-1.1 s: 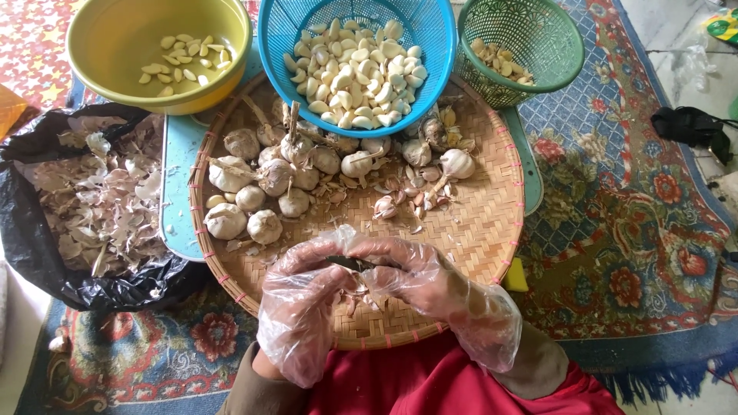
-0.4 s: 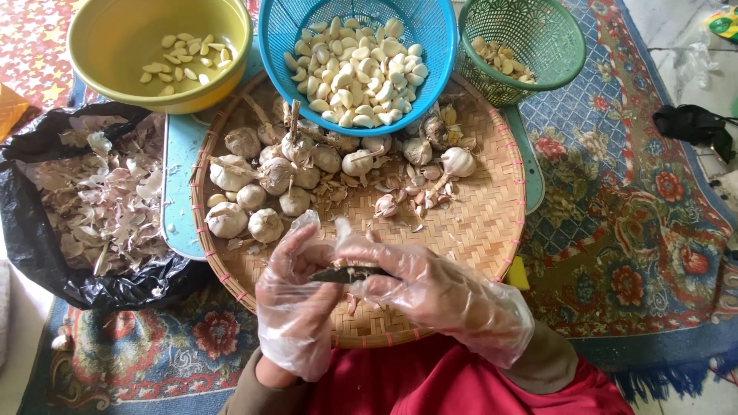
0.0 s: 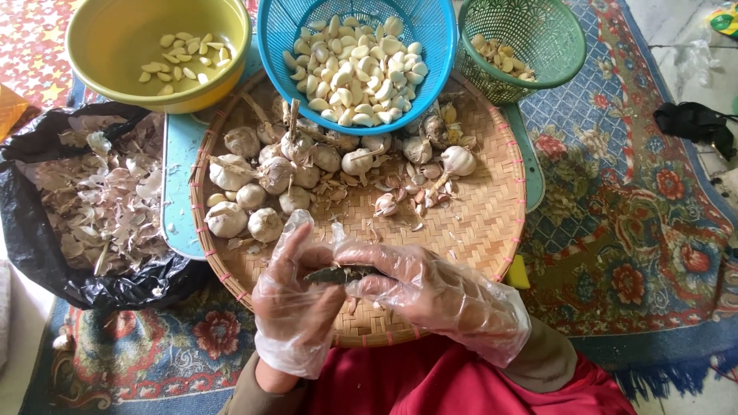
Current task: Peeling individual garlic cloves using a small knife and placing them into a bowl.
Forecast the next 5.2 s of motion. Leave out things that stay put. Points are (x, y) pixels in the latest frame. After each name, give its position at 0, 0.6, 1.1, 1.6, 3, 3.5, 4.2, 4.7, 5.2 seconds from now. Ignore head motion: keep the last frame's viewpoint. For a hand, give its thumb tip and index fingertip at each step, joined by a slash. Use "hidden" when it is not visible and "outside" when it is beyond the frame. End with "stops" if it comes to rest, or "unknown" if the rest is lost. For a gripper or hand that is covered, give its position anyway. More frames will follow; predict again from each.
small knife: (339, 274) (368, 244) (350, 262) (419, 64) (377, 176) (336, 196) (359, 181) (380, 225) (365, 267)
garlic clove: (351, 286) (329, 261) hidden hidden hidden hidden hidden hidden hidden
garlic clove: hidden hidden hidden hidden hidden hidden (343, 196) (345, 242) (355, 249)
left hand: (340, 279)/(305, 230) (330, 276)/(316, 244) (334, 274)/(339, 258) (285, 242)/(270, 219) (293, 238)/(288, 223) (295, 242)/(291, 230) (315, 251)/(306, 223) (348, 262)/(347, 239) (345, 270)/(351, 245)
right hand: (356, 286)/(335, 258) (395, 264)/(374, 229) (338, 288)/(344, 247) (397, 85)/(404, 17) (381, 180)/(381, 176) (355, 187)/(348, 194) (350, 196)/(370, 207) (353, 252)/(353, 243) (357, 270)/(345, 251)

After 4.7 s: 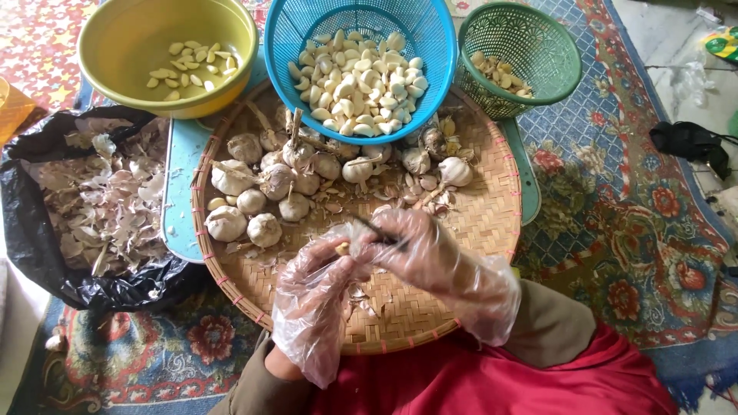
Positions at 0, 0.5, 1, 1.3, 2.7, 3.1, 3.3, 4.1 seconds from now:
small knife: (378, 232) (362, 272) (395, 221) (443, 178) (341, 278) (336, 273) (337, 262) (327, 268)
garlic clove: (343, 248) (352, 255) (362, 255) hidden hidden hidden hidden hidden
garlic clove: hidden hidden hidden hidden (348, 292) (347, 287) (328, 271) (333, 278)
left hand: (345, 267)/(345, 245) (342, 275)/(349, 251) (339, 268)/(353, 260) (369, 208)/(361, 191) (335, 286)/(332, 269) (333, 291)/(325, 275) (322, 282)/(326, 262) (315, 274)/(314, 258)
right hand: (351, 257)/(351, 249) (354, 275)/(342, 256) (372, 249)/(383, 270) (420, 209)/(420, 205) (363, 296)/(337, 268) (362, 287)/(340, 267) (366, 281)/(342, 258) (352, 296)/(332, 262)

